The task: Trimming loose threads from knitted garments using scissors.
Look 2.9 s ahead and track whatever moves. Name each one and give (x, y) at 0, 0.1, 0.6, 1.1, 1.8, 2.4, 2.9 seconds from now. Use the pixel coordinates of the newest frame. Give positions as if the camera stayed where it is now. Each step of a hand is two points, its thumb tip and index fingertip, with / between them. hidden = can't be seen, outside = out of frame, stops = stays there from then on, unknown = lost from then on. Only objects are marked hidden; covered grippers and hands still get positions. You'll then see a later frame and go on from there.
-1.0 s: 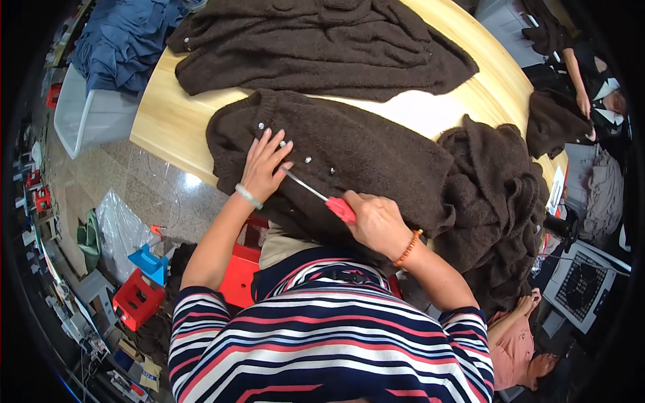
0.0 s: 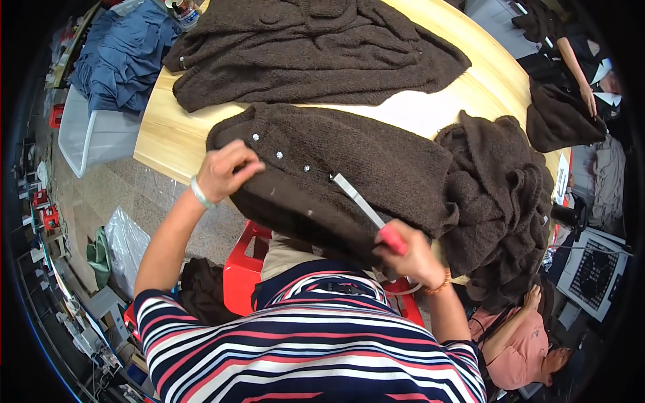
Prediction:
red-handled metal blade tool: (375, 219) (394, 184) (380, 157) (382, 215) (326, 170) (373, 204) (354, 191)
left hand: (256, 163)/(251, 158) (267, 136)/(258, 132) (322, 186)/(321, 164) (346, 208)/(350, 189) (345, 209)/(350, 190) (299, 156)/(298, 138) (310, 167)/(315, 146)
right hand: (376, 252)/(379, 239) (389, 223)/(394, 211) (383, 190)/(387, 179) (395, 234)/(403, 224) (345, 190)/(358, 186) (382, 224)/(387, 212) (364, 213)/(375, 204)

